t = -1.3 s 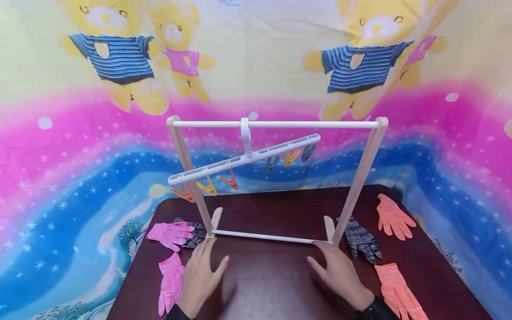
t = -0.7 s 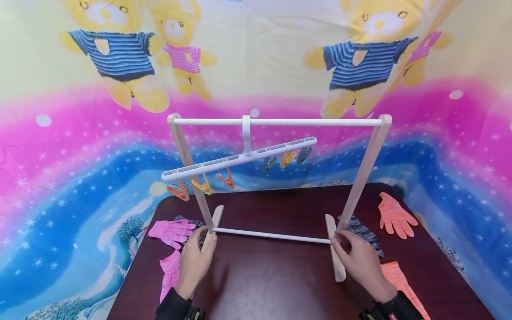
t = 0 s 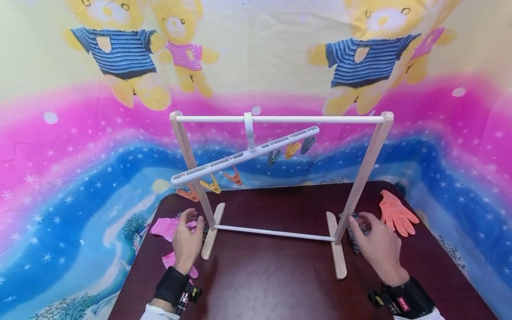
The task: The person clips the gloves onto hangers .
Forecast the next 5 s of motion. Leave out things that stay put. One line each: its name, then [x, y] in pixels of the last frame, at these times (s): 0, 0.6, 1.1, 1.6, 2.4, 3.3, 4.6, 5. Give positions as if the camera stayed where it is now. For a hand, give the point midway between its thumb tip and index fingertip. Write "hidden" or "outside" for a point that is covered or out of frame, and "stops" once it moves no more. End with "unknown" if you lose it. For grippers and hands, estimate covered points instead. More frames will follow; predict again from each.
left hand: [199, 214] [200, 194] [203, 191] [205, 196] [204, 195] [203, 198] [203, 204] [203, 207]
right hand: [357, 218] [350, 209] [348, 209] [349, 209] [350, 210] [350, 203] [350, 196] [351, 197]

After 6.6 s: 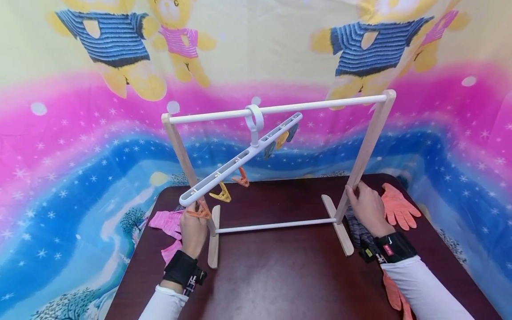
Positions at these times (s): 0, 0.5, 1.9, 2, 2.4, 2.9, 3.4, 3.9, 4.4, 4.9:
pink glove: [169, 254] [169, 254] [169, 254] [169, 254] [169, 254] [169, 254] [169, 254] [169, 254] [169, 254] [177, 267]
left hand: [204, 201] [206, 207] [201, 233] [200, 235] [192, 239] [183, 245] [175, 252] [165, 256] [163, 262] [164, 270]
right hand: [352, 190] [351, 197] [320, 221] [318, 223] [307, 229] [293, 238] [283, 247] [272, 258] [260, 265] [254, 267]

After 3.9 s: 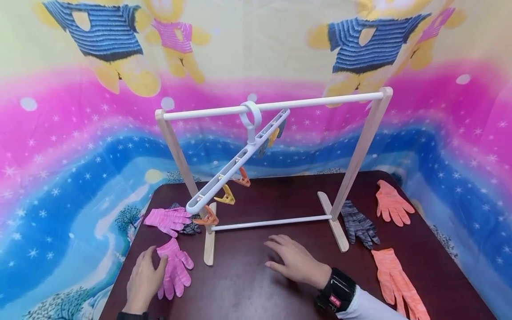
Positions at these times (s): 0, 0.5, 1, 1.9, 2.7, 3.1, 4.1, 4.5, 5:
pink glove: [174, 266] [174, 266] [171, 267] [165, 272] [168, 262] [173, 260] [173, 252] [178, 243] [181, 243]
left hand: [161, 253] [159, 260] [161, 268] [163, 265] [171, 257] [178, 252] [184, 241] stops
right hand: [268, 255] [256, 262] [251, 264] [243, 259] [238, 254] [239, 249] [236, 237] [228, 233] [220, 223]

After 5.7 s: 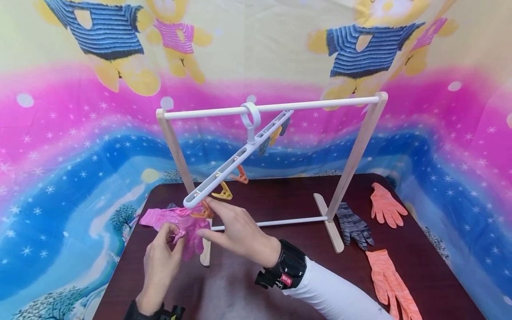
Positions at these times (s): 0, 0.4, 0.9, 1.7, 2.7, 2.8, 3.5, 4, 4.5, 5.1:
white hanger with colored clips: [250, 147] [250, 147] [258, 144] [276, 140] [289, 138] [289, 138] [287, 135] stops
pink glove: [193, 232] [194, 232] [200, 226] [206, 222] [213, 215] [214, 214] [217, 211] [218, 211] [218, 210] [218, 205]
left hand: [183, 236] [185, 236] [190, 232] [196, 228] [205, 221] [205, 220] [207, 216] [207, 216] [209, 214] [208, 209]
right hand: [201, 216] [201, 211] [202, 204] [213, 193] [220, 180] [220, 180] [219, 175] stops

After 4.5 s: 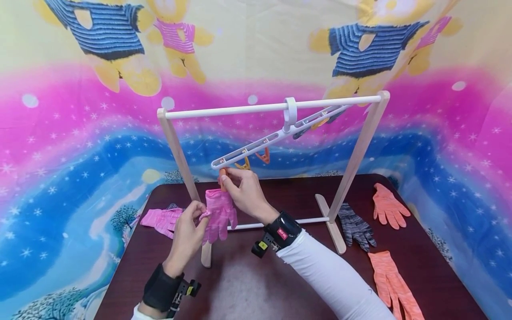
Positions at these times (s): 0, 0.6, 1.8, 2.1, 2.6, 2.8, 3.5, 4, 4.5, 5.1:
white hanger with colored clips: [286, 132] [287, 132] [288, 134] [288, 135] [289, 137] [289, 137] [291, 138] stops
pink glove: [219, 211] [218, 206] [218, 205] [221, 204] [220, 205] [219, 205] [220, 205] [218, 204] [219, 201] [230, 202]
left hand: [210, 216] [209, 210] [209, 208] [209, 208] [209, 208] [209, 208] [209, 208] [208, 202] [207, 204] [207, 210]
right hand: [221, 175] [221, 174] [220, 176] [221, 176] [220, 177] [219, 177] [220, 178] [220, 180] [231, 181] [245, 186]

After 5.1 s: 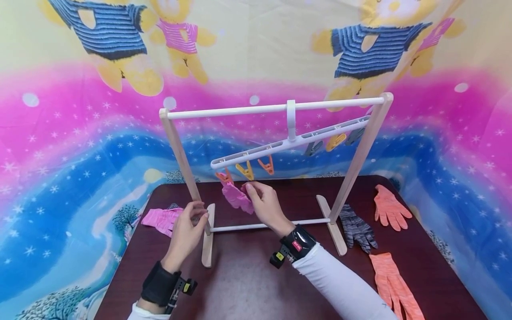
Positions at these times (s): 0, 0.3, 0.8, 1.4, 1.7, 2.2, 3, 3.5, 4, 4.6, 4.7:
left hand: [208, 210] [208, 215] [210, 222] [217, 230] [221, 233] [228, 238] [240, 240] [246, 243] [248, 244] [255, 245] [257, 246]
right hand: [246, 187] [252, 194] [259, 204] [266, 214] [270, 215] [280, 217] [305, 225] [323, 228] [346, 229] [372, 251] [374, 253]

